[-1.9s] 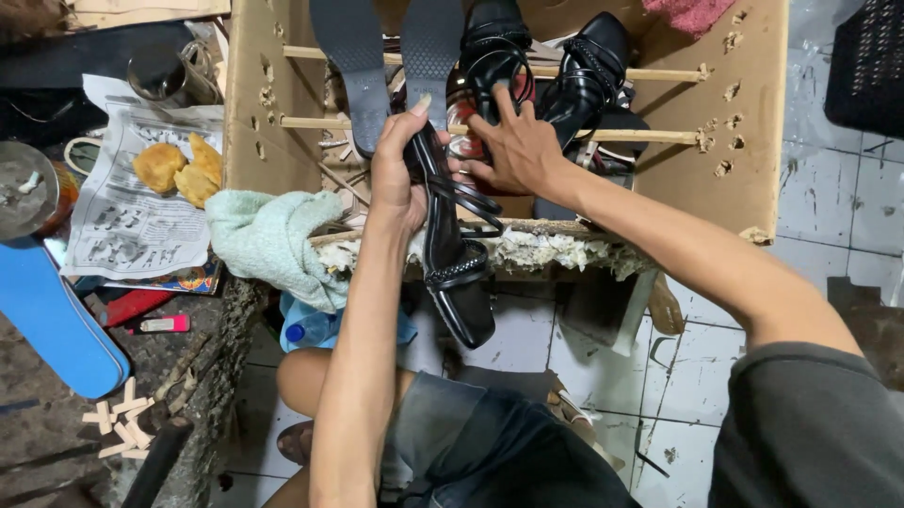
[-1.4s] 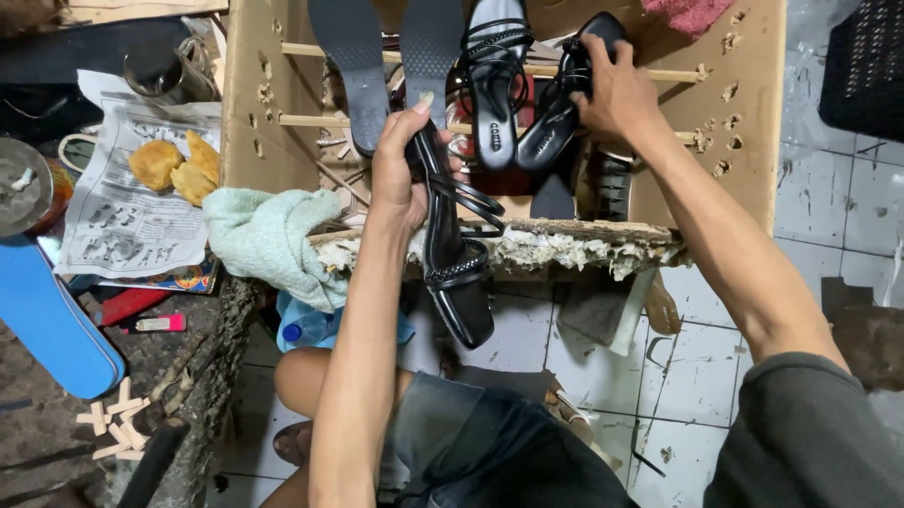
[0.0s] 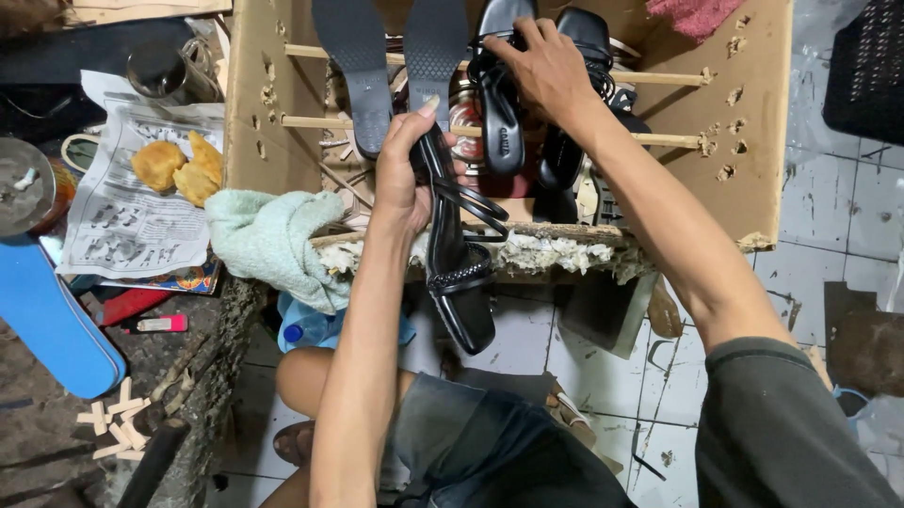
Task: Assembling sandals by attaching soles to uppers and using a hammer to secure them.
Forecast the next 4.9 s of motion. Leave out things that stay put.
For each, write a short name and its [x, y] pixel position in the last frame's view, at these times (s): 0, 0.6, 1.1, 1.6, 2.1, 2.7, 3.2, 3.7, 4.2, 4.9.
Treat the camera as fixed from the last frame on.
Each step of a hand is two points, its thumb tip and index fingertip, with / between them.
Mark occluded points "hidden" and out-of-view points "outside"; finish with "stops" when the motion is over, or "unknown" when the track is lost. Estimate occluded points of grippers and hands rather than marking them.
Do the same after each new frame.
black strappy heeled sandal: [452, 240] [456, 259] [339, 460] outside outside outside outside outside outside outside
hammer with black handle: [151, 467] [151, 467] [151, 467] [151, 467] [151, 467] [248, 416] [391, 474] [422, 484] outside [421, 484]
left hand: [433, 110]/[428, 118] [417, 117]/[415, 119] [276, 380]/[281, 347] outside/[252, 507] outside outside outside outside outside outside
right hand: [519, 55]/[489, 33] [436, 179]/[428, 176] outside outside outside outside outside outside outside outside

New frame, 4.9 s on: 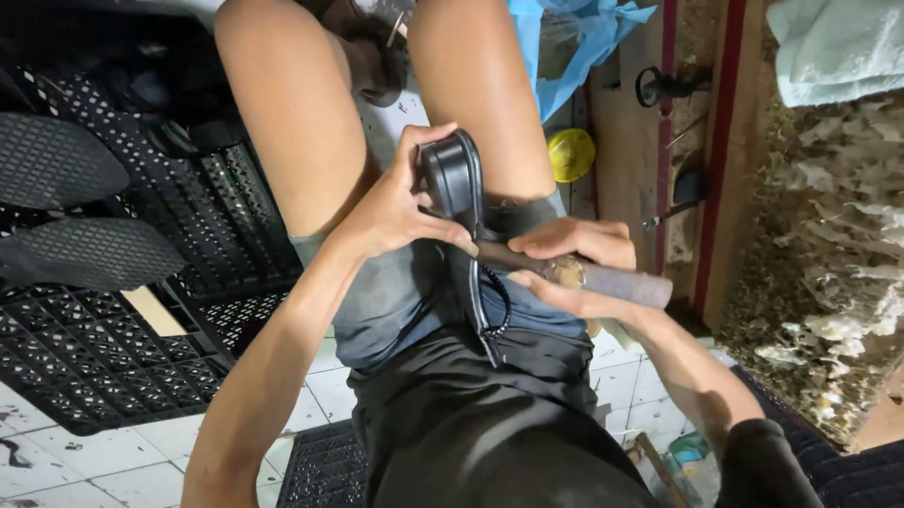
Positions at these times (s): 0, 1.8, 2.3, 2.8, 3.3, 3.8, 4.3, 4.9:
black strappy heeled sandal: [469, 247] [476, 255] [431, 268] [380, 286] [366, 193] [404, 185] [464, 247] [483, 310]
hammer with black handle: [569, 274] [577, 309] hidden hidden hidden hidden hidden hidden
left hand: [474, 247]/[455, 132] [485, 334]/[431, 194] [456, 302]/[401, 186] [375, 285]/[406, 195] [386, 208]/[371, 144] [400, 238]/[353, 148] [464, 271]/[425, 230] [478, 270]/[451, 288]
right hand: [515, 278]/[526, 254] [520, 333]/[529, 314] unknown

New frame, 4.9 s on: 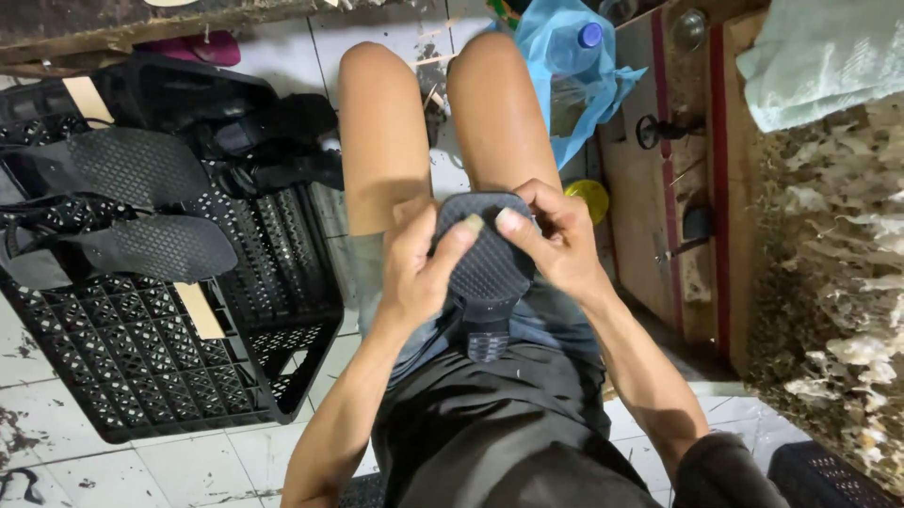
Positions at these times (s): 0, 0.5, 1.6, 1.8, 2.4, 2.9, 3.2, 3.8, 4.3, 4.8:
black strappy heeled sandal: [484, 268] [489, 255] [459, 231] [461, 226] [453, 225] [427, 198] [387, 186] [404, 195] [430, 167] [435, 136]
left hand: [479, 223]/[458, 245] [485, 273]/[464, 265] [471, 257]/[469, 255] [475, 257]/[470, 256] [468, 256]/[438, 281] [388, 212]/[425, 187] [323, 228]/[420, 164] [441, 214]/[420, 179] [459, 204]/[448, 183] [430, 255]/[421, 188]
right hand: [496, 220]/[506, 222] [497, 234]/[511, 185] [481, 263]/[506, 276] [493, 252]/[512, 272] [477, 267]/[508, 272] [457, 286]/[456, 256] [459, 274]/[492, 228] [469, 237]/[476, 248] [477, 228]/[485, 230] [464, 246]/[503, 203]

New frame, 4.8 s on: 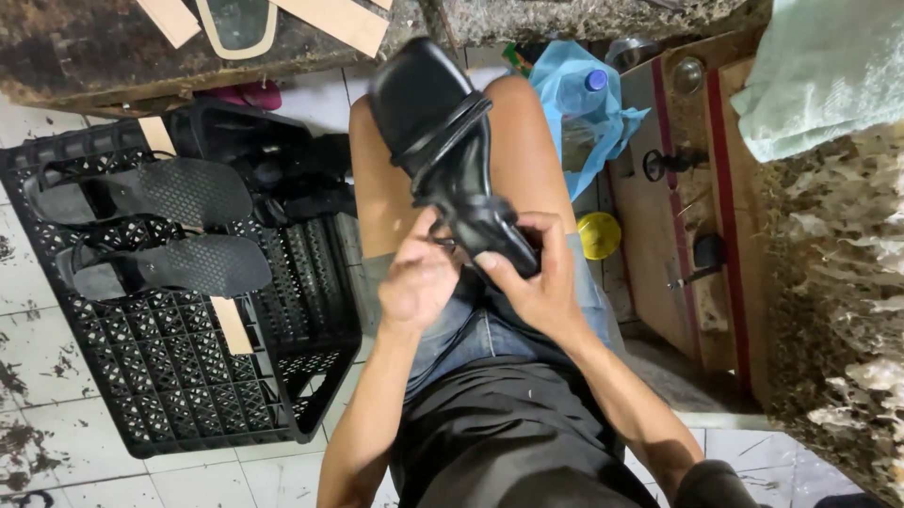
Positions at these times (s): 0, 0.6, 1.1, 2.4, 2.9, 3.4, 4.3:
black strappy heeled sandal: [455, 162] [375, 308] [371, 282] [423, 218] [508, 176] [459, 134] outside
left hand: [449, 267]/[442, 208] [411, 311]/[403, 239] [433, 300]/[418, 223] [419, 260]/[434, 255] [491, 241]/[479, 271] [444, 226]/[443, 241] [194, 28]/[154, 18]
right hand: [480, 259]/[515, 220] [470, 317]/[484, 286] [481, 304]/[477, 293] [486, 276]/[496, 255] [494, 255]/[511, 223] [463, 263]/[472, 219] [441, 194]/[432, 162]

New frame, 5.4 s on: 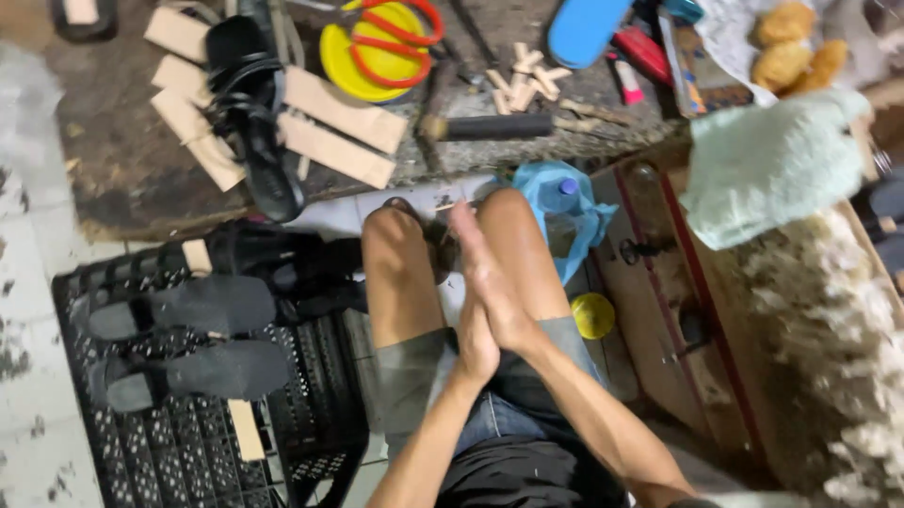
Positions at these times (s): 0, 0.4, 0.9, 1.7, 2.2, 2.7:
left hand: [481, 266]/[458, 233] [556, 315]/[560, 270] [681, 337]/[692, 300] outside [881, 206]/outside outside
right hand: [478, 260]/[464, 209] [596, 304]/[581, 236] [726, 323]/[722, 244] [899, 257]/outside [859, 269]/outside outside

